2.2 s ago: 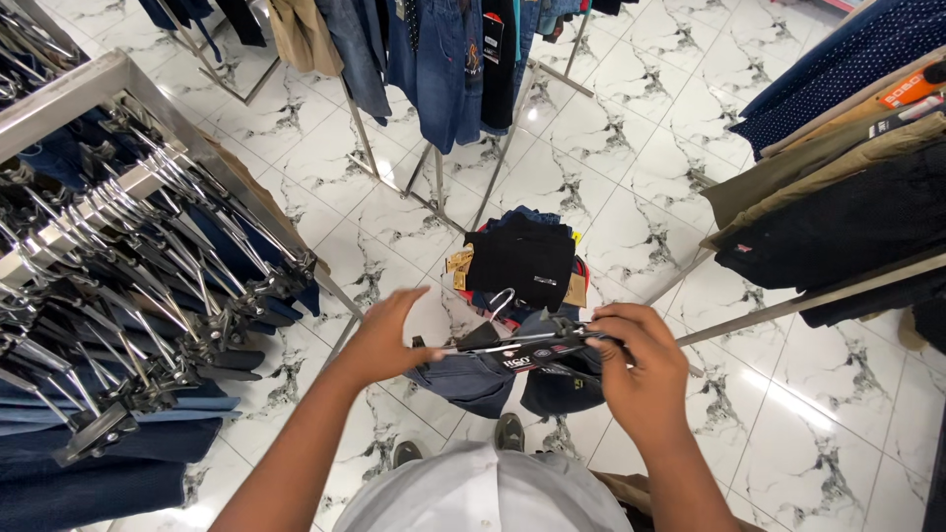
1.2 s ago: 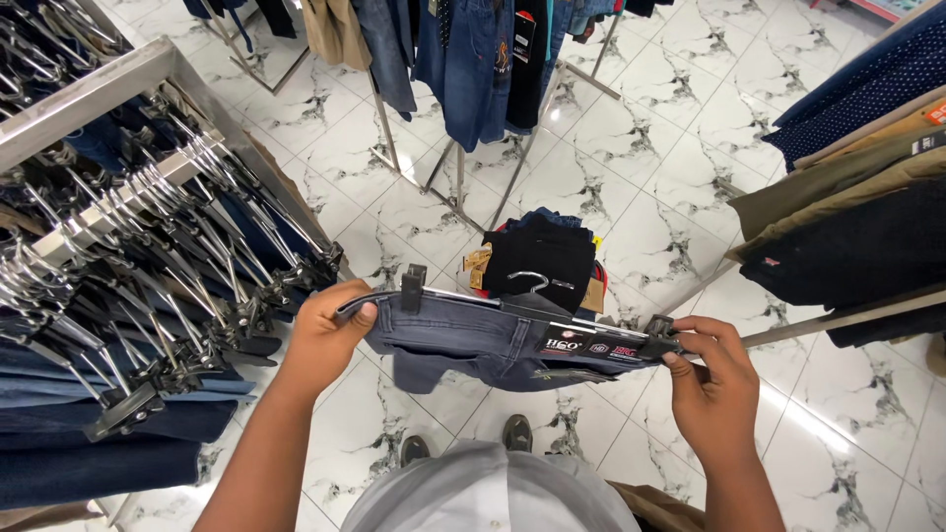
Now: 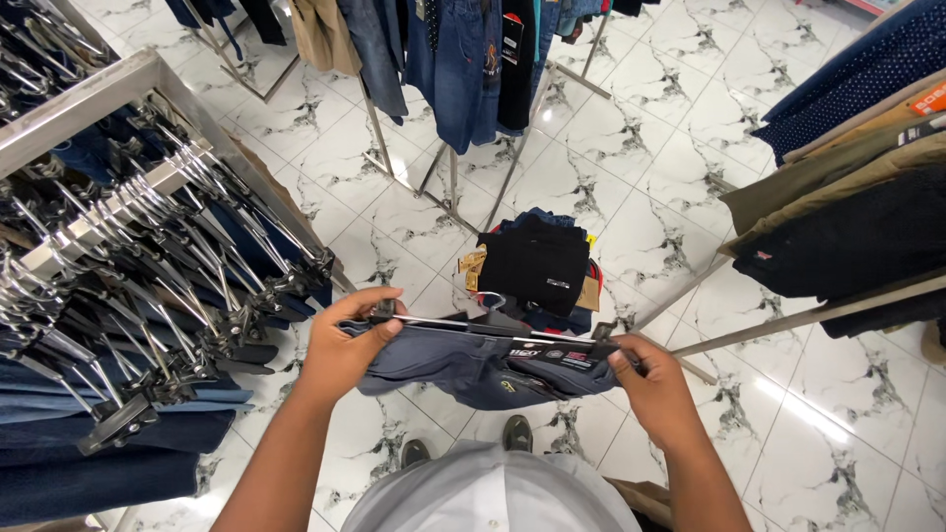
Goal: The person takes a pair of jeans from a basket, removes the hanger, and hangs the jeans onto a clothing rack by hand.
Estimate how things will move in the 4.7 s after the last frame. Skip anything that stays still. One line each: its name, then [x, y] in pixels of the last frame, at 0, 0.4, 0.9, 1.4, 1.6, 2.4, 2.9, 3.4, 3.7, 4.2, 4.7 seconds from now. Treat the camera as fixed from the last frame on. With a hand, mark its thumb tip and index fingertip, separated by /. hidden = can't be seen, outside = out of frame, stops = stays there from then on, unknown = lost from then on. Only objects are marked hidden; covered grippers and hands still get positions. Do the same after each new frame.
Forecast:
blue-grey jeans on a clip hanger: [485, 365] [479, 369] [483, 372] [486, 368] [463, 379] [393, 433] [389, 382] [395, 450] [349, 528] outside outside
left hand: [399, 320]/[399, 295] [372, 329]/[375, 305] [378, 347]/[381, 321] [430, 363]/[431, 341] [410, 376]/[418, 362] [326, 450]/[335, 402] [464, 400]/[427, 376] [387, 484]/[355, 417] outside/[332, 481] outside outside
right hand: [613, 351]/[602, 349] [607, 370]/[597, 361] [638, 356]/[628, 348] [565, 329]/[553, 331] [513, 343]/[508, 349] [441, 387]/[436, 377] [417, 354]/[415, 356] [358, 404]/[363, 402] [295, 508]/[315, 495] outside outside

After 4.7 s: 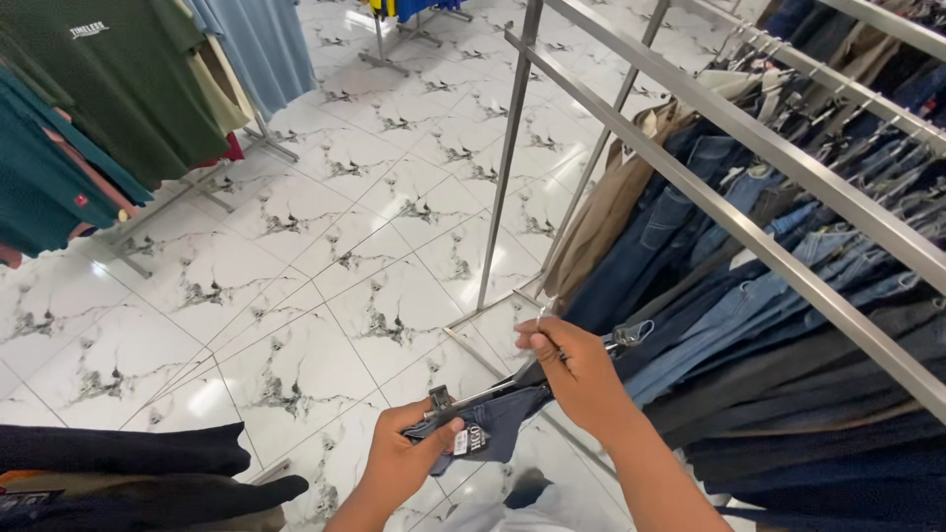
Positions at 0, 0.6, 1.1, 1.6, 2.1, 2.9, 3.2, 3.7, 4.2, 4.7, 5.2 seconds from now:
blue-grey jeans on a clip hanger: [500, 418] [482, 221] [501, 147] [505, 150] [507, 160] [495, 185] [503, 196] [516, 201] [521, 228] [512, 238] [519, 251]
left hand: [460, 417]/[453, 439] [451, 203]/[447, 202] [463, 130]/[446, 151] [474, 127]/[470, 139] [462, 153]/[436, 146] [440, 168]/[437, 161] [431, 182]/[436, 183] [452, 190]/[448, 189] [447, 217]/[446, 219] [407, 233]/[415, 241] [418, 251]/[416, 261]
right hand: [533, 337]/[516, 340] [630, 152]/[641, 137] [617, 157]/[649, 167] [627, 165]/[651, 178] [632, 154]/[638, 154] [558, 175]/[573, 186] [574, 202]/[568, 205] [577, 231]/[573, 238] [587, 248]/[576, 257] [596, 276]/[585, 278] [613, 302]/[601, 306]

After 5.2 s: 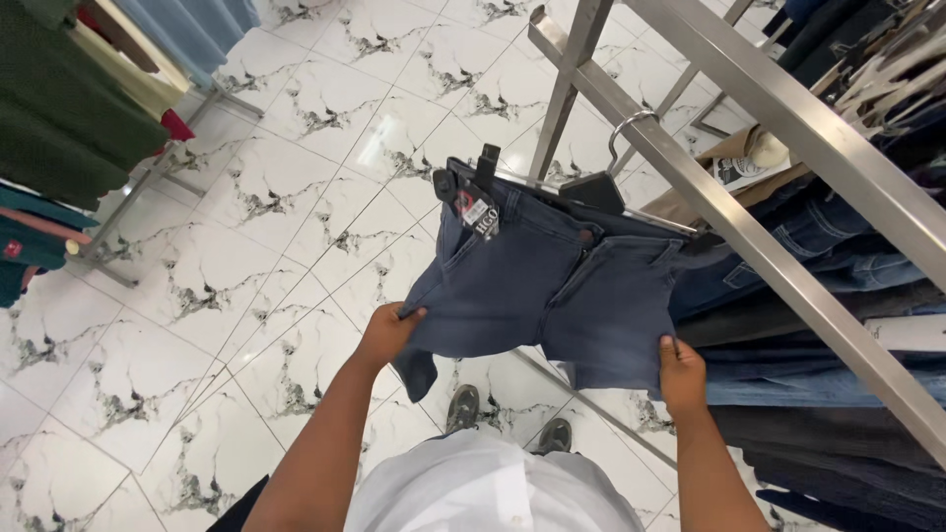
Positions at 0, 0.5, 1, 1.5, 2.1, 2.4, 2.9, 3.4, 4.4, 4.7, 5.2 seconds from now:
blue-grey jeans on a clip hanger: [550, 288] [570, 298] [572, 317] [554, 363] [498, 347] [518, 299] [498, 253] [485, 243] [501, 247] [490, 240] [511, 254]
left hand: [421, 309]/[420, 322] [421, 336]/[421, 350] [434, 395]/[421, 377] [472, 465]/[469, 447] [436, 468]/[447, 452] [421, 402]/[426, 393] [426, 348]/[433, 357] [417, 327]/[427, 325] [409, 290]/[416, 302] [389, 306]/[418, 301] [444, 321]/[463, 320]
right hand: [673, 342]/[658, 346] [608, 396]/[616, 396] [604, 438]/[614, 432] [571, 460]/[576, 441] [522, 446]/[515, 439] [596, 327]/[643, 302] [611, 145]/[597, 160] [560, 276]/[577, 280] [516, 310]/[509, 318] [519, 278]/[503, 287] [543, 305]/[529, 300]

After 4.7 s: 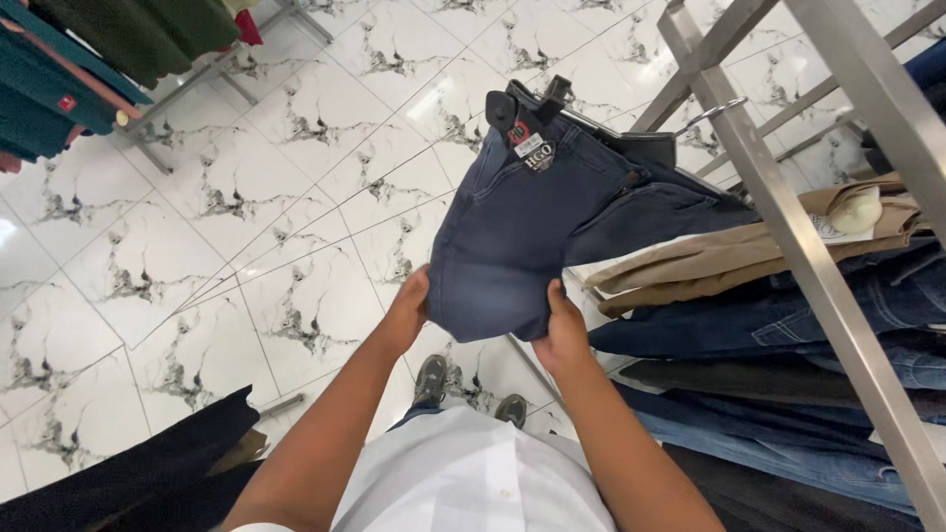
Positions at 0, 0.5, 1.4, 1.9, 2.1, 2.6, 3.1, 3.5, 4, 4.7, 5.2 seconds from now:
blue-grey jeans on a clip hanger: [540, 229] [554, 250] [549, 270] [548, 297] [544, 327] [503, 298] [540, 250] [539, 222] [575, 242] [622, 277] [614, 274]
left hand: [423, 267]/[451, 270] [470, 296]/[488, 300] [458, 357]/[473, 375] [446, 415]/[458, 420] [457, 435]/[457, 417] [368, 417]/[371, 417] [374, 389]/[373, 389] [387, 366]/[383, 367] [524, 355]/[517, 355] [593, 284]/[602, 288] [561, 305]/[563, 323]
right hand: [556, 275]/[536, 279] [569, 309]/[557, 299] [555, 379]/[548, 382] [505, 453]/[500, 434] [524, 461]/[503, 451] [548, 487]/[528, 494] [585, 432]/[568, 436] [660, 267]/[700, 251] [621, 303]/[614, 312] [673, 337]/[658, 336] [685, 339]/[679, 329]

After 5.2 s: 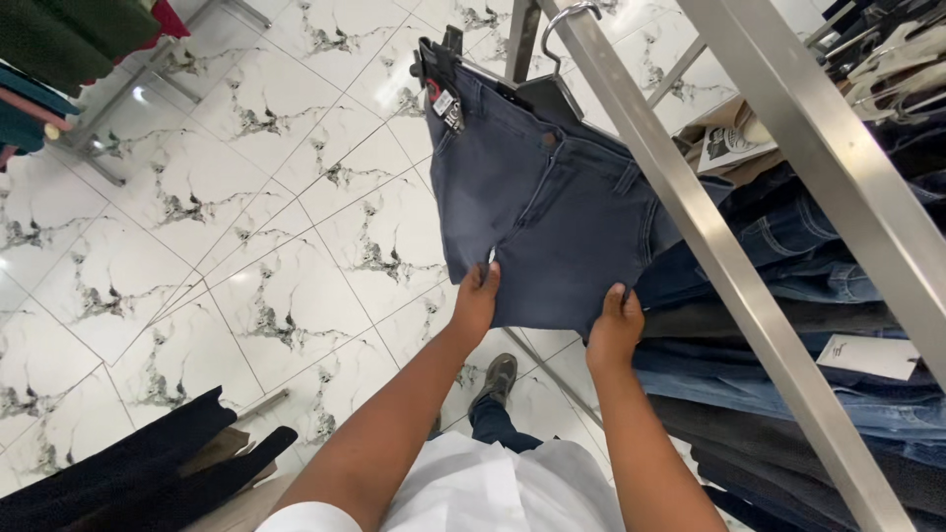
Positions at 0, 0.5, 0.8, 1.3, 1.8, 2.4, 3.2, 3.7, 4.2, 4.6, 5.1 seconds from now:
blue-grey jeans on a clip hanger: [540, 222] [552, 321] [524, 430] [467, 499] outside outside [561, 226] [510, 151] [470, 175] [399, 123] [401, 158]
left hand: [491, 262]/[496, 280] [490, 322]/[493, 310] [498, 384]/[504, 375] [491, 374]/[494, 352] [470, 361]/[482, 370] [472, 376]/[481, 378] [453, 222]/[460, 231] [462, 174]/[462, 163] [417, 213]/[427, 201] [379, 196]/[390, 207] [362, 194]/[378, 204]
right hand: [616, 280]/[612, 271] [581, 355]/[577, 349] [606, 371]/[589, 367] [595, 405]/[574, 404] [578, 432]/[563, 418] [523, 435]/[520, 419] [603, 359]/[604, 344] [565, 345]/[552, 337] [501, 235]/[507, 249] [459, 221]/[433, 221] [498, 236]/[506, 240]

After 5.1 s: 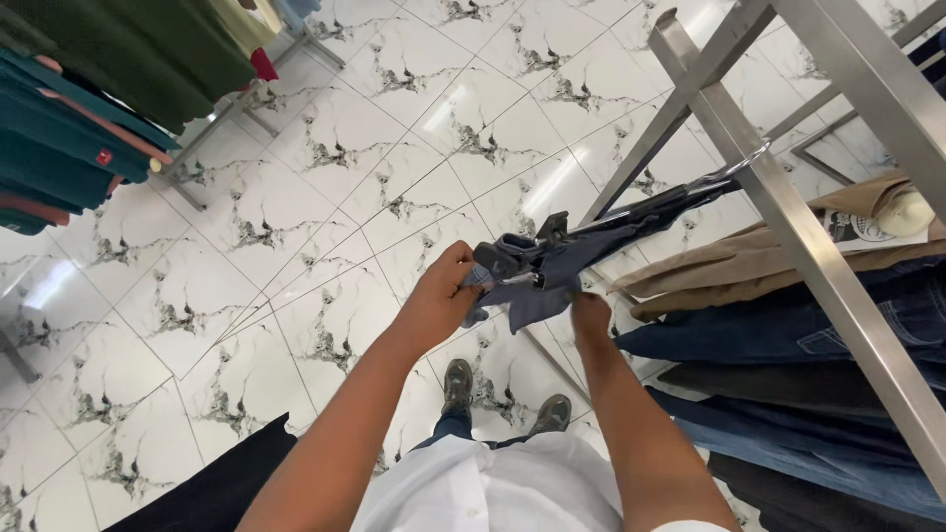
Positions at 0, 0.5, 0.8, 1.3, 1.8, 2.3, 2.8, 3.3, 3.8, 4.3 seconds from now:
blue-grey jeans on a clip hanger: [554, 266] [585, 242] [644, 262] [676, 272] [675, 264] [687, 261] [702, 249] [702, 249] [664, 260] [646, 285]
left hand: [477, 272]/[490, 281] [467, 235]/[470, 243] [481, 226]/[490, 235] [629, 299]/[645, 307] [624, 301]/[638, 309] [607, 332]/[589, 299] [562, 295]/[560, 293] [513, 233]/[516, 220] [598, 214]/[594, 183] [597, 271]/[596, 251]
right hand: [568, 289]/[575, 292] [616, 278]/[631, 263] [664, 344]/[651, 336] [663, 372]/[652, 368] [683, 350]/[670, 342] [708, 347]/[699, 334] [720, 361]/[734, 367] [691, 308]/[682, 293] [719, 232]/[722, 190] [709, 160]/[664, 179]

